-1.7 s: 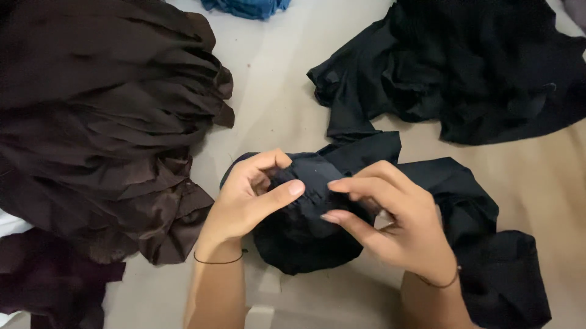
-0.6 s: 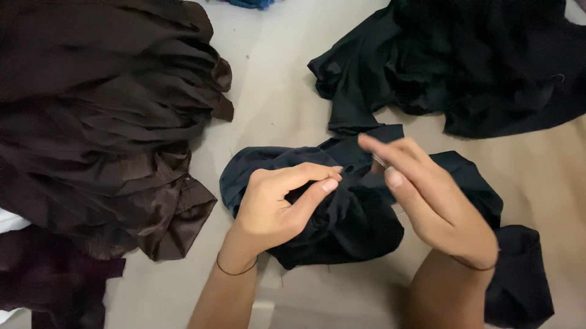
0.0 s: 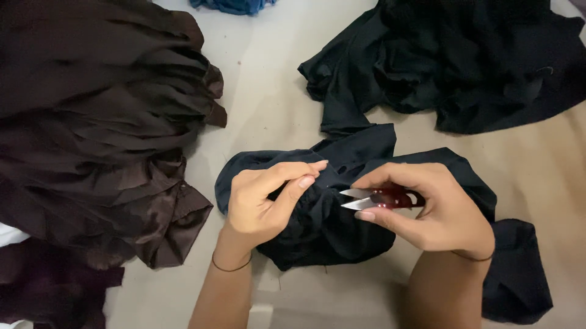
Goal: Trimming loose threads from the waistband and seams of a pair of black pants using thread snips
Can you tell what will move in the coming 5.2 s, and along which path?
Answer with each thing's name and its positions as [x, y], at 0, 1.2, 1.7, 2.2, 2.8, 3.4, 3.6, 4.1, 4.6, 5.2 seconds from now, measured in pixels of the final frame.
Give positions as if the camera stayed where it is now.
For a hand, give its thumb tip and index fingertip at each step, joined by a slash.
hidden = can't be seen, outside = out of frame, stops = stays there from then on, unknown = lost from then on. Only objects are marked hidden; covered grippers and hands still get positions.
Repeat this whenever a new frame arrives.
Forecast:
black pants: [330, 212] [323, 214] [335, 226] [333, 228] [333, 234] [326, 234] [329, 226] [337, 216] [318, 212] [319, 207]
red thread snips: [383, 198] [369, 191] [377, 212] [375, 209] [364, 215] [344, 195] [377, 195] [387, 156] [363, 192] [404, 179]
left hand: [306, 175]/[313, 182] [298, 175]/[306, 182] [328, 207]/[335, 210] [328, 205]/[335, 209] [331, 203]/[333, 212] [277, 187]/[285, 200] [177, 222]/[180, 257] [308, 175]/[305, 185] [297, 153]/[290, 169] [297, 174]/[304, 156]
right hand: [360, 211]/[356, 197] [352, 199]/[349, 192] [363, 230]/[351, 219] [358, 227]/[349, 221] [346, 231]/[347, 225] [320, 222]/[319, 213] [341, 216]/[339, 213] [351, 151]/[350, 135] [324, 182]/[321, 180] [371, 196]/[359, 170]

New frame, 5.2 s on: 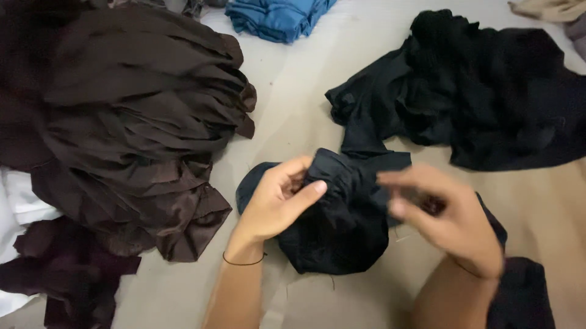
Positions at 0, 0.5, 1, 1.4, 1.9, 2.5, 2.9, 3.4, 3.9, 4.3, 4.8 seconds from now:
black pants: [341, 218] [356, 215] [371, 201] [364, 204] [359, 202] [349, 197] [330, 198] [345, 202] [341, 201] [341, 201] [344, 184]
red thread snips: [423, 200] [477, 182] [536, 163] [521, 162] [516, 154] [453, 167] [371, 187] [388, 181] [405, 195] [396, 194] [400, 193]
left hand: [324, 184]/[331, 169] [336, 219]/[335, 198] [293, 171]/[303, 169] [263, 165]/[278, 170] [272, 169]/[295, 167] [277, 152]/[286, 138] [273, 152]/[271, 132] [330, 211]/[326, 154] [313, 182]/[315, 181] [298, 182]/[327, 161] [354, 208]/[359, 202]
right hand: [391, 212]/[380, 187] [389, 177]/[390, 167] [491, 149]/[494, 157] [475, 153]/[481, 154] [474, 145]/[479, 149] [414, 156]/[416, 157] [339, 193]/[338, 161] [364, 182]/[360, 195] [358, 191]/[365, 176] [358, 187]/[362, 197] [363, 196]/[370, 206]

